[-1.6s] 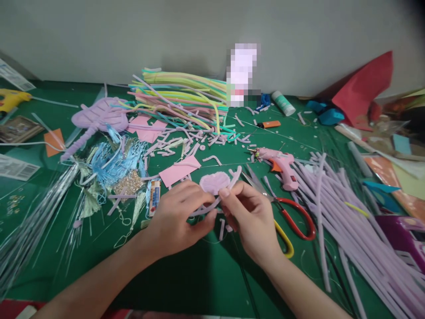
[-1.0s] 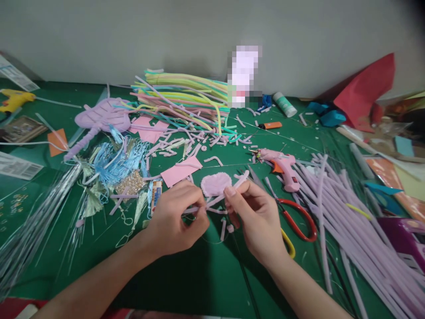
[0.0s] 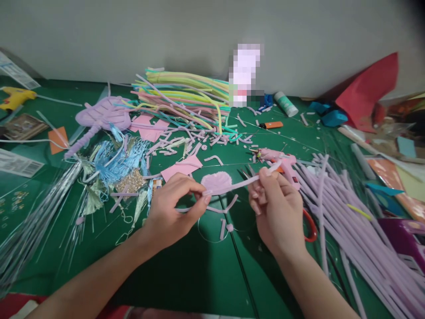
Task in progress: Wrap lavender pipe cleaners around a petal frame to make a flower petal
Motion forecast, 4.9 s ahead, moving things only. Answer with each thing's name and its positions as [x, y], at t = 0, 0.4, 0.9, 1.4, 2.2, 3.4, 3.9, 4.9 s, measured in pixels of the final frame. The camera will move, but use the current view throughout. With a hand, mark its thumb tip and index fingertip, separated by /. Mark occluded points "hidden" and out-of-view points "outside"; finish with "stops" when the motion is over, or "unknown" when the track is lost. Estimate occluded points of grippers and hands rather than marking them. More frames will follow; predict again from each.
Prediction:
long lavender pipe cleaner: [241, 184] [236, 182] [235, 190] [237, 187] [224, 177] [233, 192] [231, 195] [239, 195]
left hand: [205, 196]/[205, 198] [205, 195]/[208, 199] [208, 202]/[209, 213] [196, 198]/[193, 214] [183, 188]/[182, 200] [206, 190]/[208, 179] [200, 198]/[205, 197] [211, 203]/[210, 195]
right hand: [260, 168]/[266, 194] [238, 185]/[230, 175] [214, 197]/[214, 205] [256, 177]/[252, 182] [304, 155]/[286, 184] [254, 194]/[249, 194] [244, 196]/[236, 196] [261, 191]/[253, 194]

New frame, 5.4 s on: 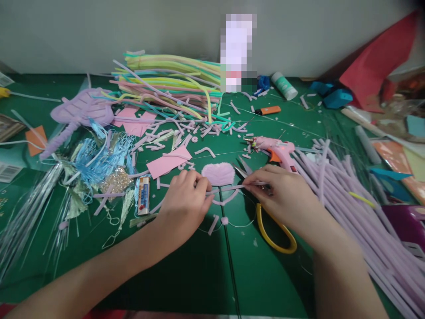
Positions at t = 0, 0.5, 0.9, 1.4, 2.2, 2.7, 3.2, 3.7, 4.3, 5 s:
lavender pipe cleaner petal: [218, 174] [218, 174] [216, 179] [211, 179] [207, 180] [206, 180] [202, 176] [197, 175] [199, 172] [201, 172]
long lavender pipe cleaner: [226, 189] [228, 188] [218, 191] [212, 192] [209, 191] stops
left hand: [210, 192]/[208, 192] [207, 191]/[211, 191] [204, 185]/[208, 187] [203, 189]/[204, 193] [208, 187]/[210, 189] [211, 189]/[210, 177] [194, 191]/[197, 194] [182, 195]/[185, 195] [199, 192]/[200, 190] [199, 192]/[202, 192]
right hand: [251, 183]/[243, 186] [248, 186]/[239, 190] [233, 189]/[225, 188] [230, 192]/[219, 189] [214, 189]/[213, 187] [214, 191]/[207, 190] [219, 182]/[221, 187] [226, 178]/[231, 186] [216, 193]/[214, 196] [216, 195]/[214, 197]

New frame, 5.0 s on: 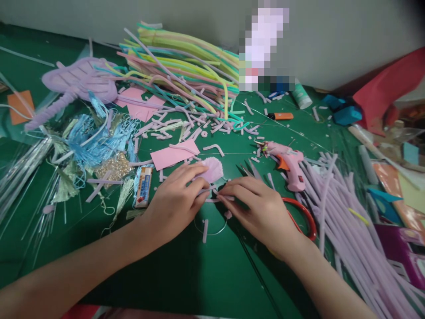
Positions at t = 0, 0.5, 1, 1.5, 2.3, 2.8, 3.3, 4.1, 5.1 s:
lavender pipe cleaner petal: [211, 169] [210, 171] [211, 167] [211, 169] [210, 168] [212, 171] [211, 170] [219, 168] [214, 172]
long lavender pipe cleaner: [213, 188] [207, 191] [211, 189] [215, 178] [213, 183] [214, 184] [210, 187] [216, 181] [215, 180]
left hand: [205, 190]/[208, 190] [202, 191]/[204, 193] [210, 196]/[221, 177] [208, 180]/[213, 161] [211, 183]/[214, 185] [201, 182]/[205, 184] [183, 184]/[187, 192] [216, 180]/[217, 177] [210, 181]/[221, 162]
right hand: [224, 196]/[221, 198] [220, 197]/[219, 199] [213, 190]/[216, 190] [212, 187]/[212, 182] [213, 186]/[213, 180] [227, 185]/[222, 186] [240, 185]/[236, 190] [221, 182]/[218, 182] [221, 182]/[215, 167]

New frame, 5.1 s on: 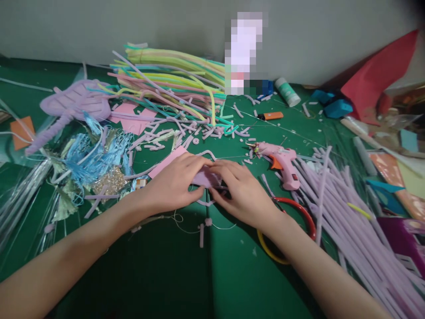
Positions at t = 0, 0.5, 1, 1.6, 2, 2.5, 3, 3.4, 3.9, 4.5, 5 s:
lavender pipe cleaner petal: [207, 178] [228, 155] [229, 164] [228, 169] [229, 171] stops
long lavender pipe cleaner: [209, 186] [239, 177] [222, 184] [222, 188] [222, 189] [220, 191] [215, 192] [216, 192] [215, 191] [218, 191] [230, 204]
short bent lavender pipe cleaner: [207, 204] [207, 204] [207, 204] [207, 204] [207, 204] [208, 211] [216, 216] [215, 215] [216, 212] [216, 209] [202, 206]
left hand: [204, 187]/[214, 168] [196, 135]/[219, 134] [209, 174]/[210, 133] [206, 165]/[202, 166] [205, 161]/[201, 164] [205, 167]/[202, 166] [211, 187]/[214, 176] [212, 181]/[206, 180] [219, 199]/[214, 193] [218, 186]/[203, 190] [209, 182]/[210, 184]
right hand: [215, 188]/[208, 173] [226, 175]/[218, 167] [239, 177]/[219, 165] [223, 183]/[218, 177] [222, 184]/[218, 179] [221, 184]/[218, 175] [221, 189]/[220, 176] [222, 187]/[220, 177] [219, 182]/[219, 175] [219, 184]/[218, 175] [216, 185]/[218, 179]

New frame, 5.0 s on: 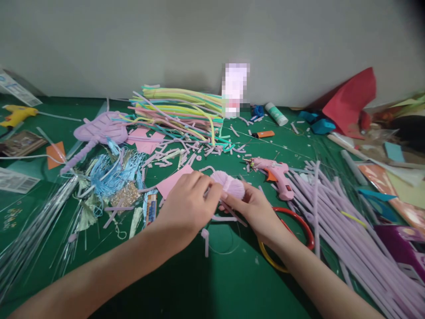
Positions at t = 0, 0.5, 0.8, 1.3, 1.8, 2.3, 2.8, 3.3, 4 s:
lavender pipe cleaner petal: [228, 185] [227, 186] [216, 182] [213, 180] [215, 179] [212, 175] [213, 177] [217, 174] [221, 177]
long lavender pipe cleaner: [231, 212] [227, 210] [219, 205] [220, 198] [221, 197] [220, 193] [221, 193] [224, 192] [229, 193]
left hand: [212, 193]/[213, 195] [219, 188]/[212, 166] [219, 189]/[212, 183] [219, 196]/[217, 187] [222, 194]/[219, 182] [221, 189]/[214, 177] [223, 192]/[214, 179] [226, 190]/[218, 181] [225, 191]/[225, 179]
right hand: [218, 195]/[220, 190] [219, 192]/[217, 190] [230, 191]/[223, 194] [228, 210]/[227, 206] [226, 206]/[225, 194] [220, 199]/[233, 190] [231, 197]/[230, 197] [248, 193]/[240, 187] [237, 199]/[238, 198]

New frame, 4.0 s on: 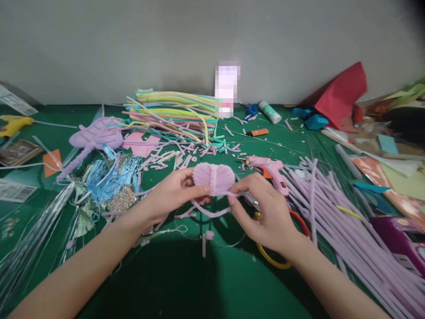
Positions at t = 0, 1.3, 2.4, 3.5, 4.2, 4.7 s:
lavender pipe cleaner petal: [214, 178] [210, 174] [211, 177] [205, 180] [203, 180] [200, 179]
long lavender pipe cleaner: [221, 193] [201, 190] [203, 194] [210, 195] [216, 193] [212, 193]
left hand: [217, 191]/[218, 179] [210, 172]/[207, 181] [204, 186]/[200, 181] [210, 191]/[211, 186] [214, 193]/[210, 186] [211, 191]/[207, 184]
right hand: [230, 199]/[231, 198] [231, 184]/[231, 179] [218, 195]/[212, 187] [224, 192]/[220, 199] [255, 172]/[271, 178] [265, 174]/[279, 173]

